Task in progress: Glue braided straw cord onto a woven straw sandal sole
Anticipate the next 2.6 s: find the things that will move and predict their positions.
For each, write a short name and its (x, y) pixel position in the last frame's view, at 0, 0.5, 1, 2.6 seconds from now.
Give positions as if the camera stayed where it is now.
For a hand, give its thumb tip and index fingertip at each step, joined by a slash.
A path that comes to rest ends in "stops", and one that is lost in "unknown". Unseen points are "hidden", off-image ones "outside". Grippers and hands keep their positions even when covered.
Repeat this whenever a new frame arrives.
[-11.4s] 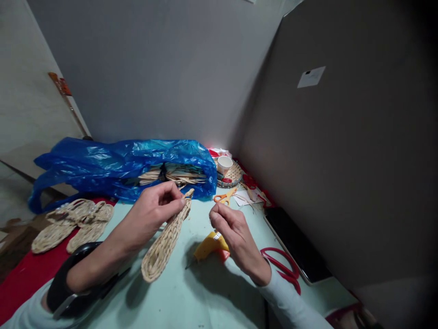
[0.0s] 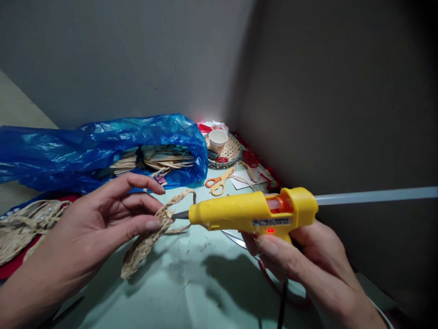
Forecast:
yellow hot glue gun: (255, 212) (256, 214) (259, 213) (262, 221)
left hand: (167, 216)/(158, 192) (167, 212)/(159, 191) (167, 211)/(160, 190) (168, 207)/(160, 188)
right hand: (252, 227)/(248, 250) (253, 232)/(255, 252) (252, 235)/(255, 252) (252, 254)/(250, 236)

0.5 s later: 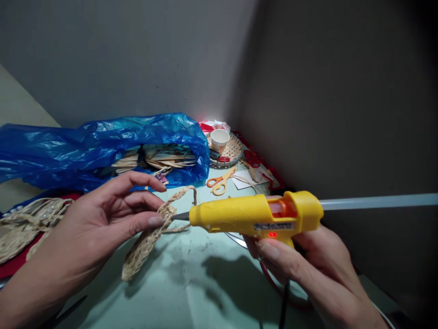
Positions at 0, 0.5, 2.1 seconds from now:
yellow hot glue gun: (257, 216) (261, 215) (263, 223)
right hand: (254, 234)/(256, 255) (253, 237)/(256, 254) (253, 256)/(251, 238)

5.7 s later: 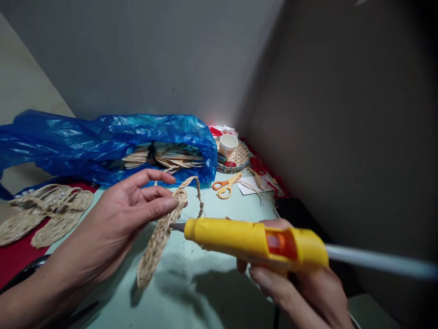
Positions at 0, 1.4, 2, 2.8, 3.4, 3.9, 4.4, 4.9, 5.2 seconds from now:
woven straw sandal sole: (159, 238) (145, 259) (161, 246) (163, 239) (167, 240) (168, 241) (170, 242) (172, 242) (174, 245)
braided straw cord: (197, 184) (200, 216) (194, 209) (197, 208) (192, 212) (194, 213) (194, 210) (193, 233) (213, 224)
left hand: (184, 197)/(172, 180) (193, 225)/(189, 224) (191, 223)/(191, 215) (190, 209)/(183, 200) (190, 206)/(184, 194) (190, 207)/(185, 196) (193, 211)/(187, 201) (198, 210)/(194, 192) (205, 219)/(198, 189)

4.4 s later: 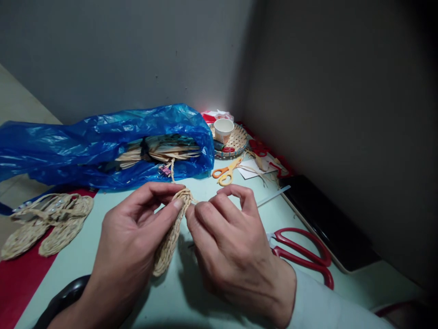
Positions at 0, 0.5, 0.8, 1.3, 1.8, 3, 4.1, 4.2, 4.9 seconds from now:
woven straw sandal sole: (170, 236) (172, 236) (174, 238) (170, 256) (168, 260) (199, 249) (163, 250) (161, 251) (159, 251)
braided straw cord: (192, 200) (193, 224) (213, 212) (195, 257) (193, 256) (193, 208) (166, 211) (168, 211) (163, 213)
left hand: (191, 201)/(184, 192) (196, 199)/(190, 182) (204, 207)/(194, 178) (201, 224)/(200, 190) (189, 209)/(193, 186) (184, 200)/(181, 191) (134, 242)/(136, 220) (134, 247)/(137, 230) (132, 249)/(134, 233)
right hand: (196, 224)/(187, 229) (198, 213)/(198, 220) (187, 231)/(191, 193) (188, 260)/(190, 226) (190, 258)/(190, 226) (206, 215)/(199, 219) (182, 251)/(181, 248) (181, 250)/(182, 249) (182, 246)/(186, 247)

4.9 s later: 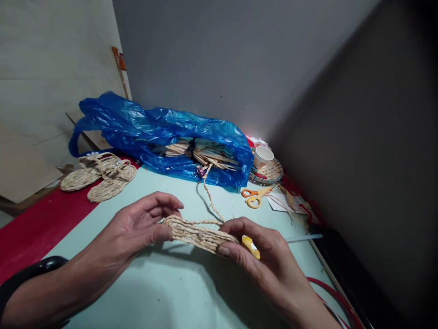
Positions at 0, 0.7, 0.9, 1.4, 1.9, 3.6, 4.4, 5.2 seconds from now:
woven straw sandal sole: (199, 237) (211, 226) (207, 231) (209, 228) (206, 229) (227, 211) (200, 239) (208, 224)
braided straw cord: (211, 204) (209, 197) (209, 199) (209, 196) (214, 198) (226, 184) (214, 208) (212, 196)
left hand: (185, 223)/(180, 211) (172, 202)/(161, 208) (172, 208)/(157, 226) (177, 220)/(156, 241) (187, 239)/(176, 249) unknown
right hand: (219, 242)/(220, 245) (227, 233)/(229, 237) (225, 238)/(227, 244) (227, 233)/(229, 236) (227, 234)/(228, 241) (251, 224)/(245, 222) (220, 244)/(217, 246) (227, 229)/(226, 235)

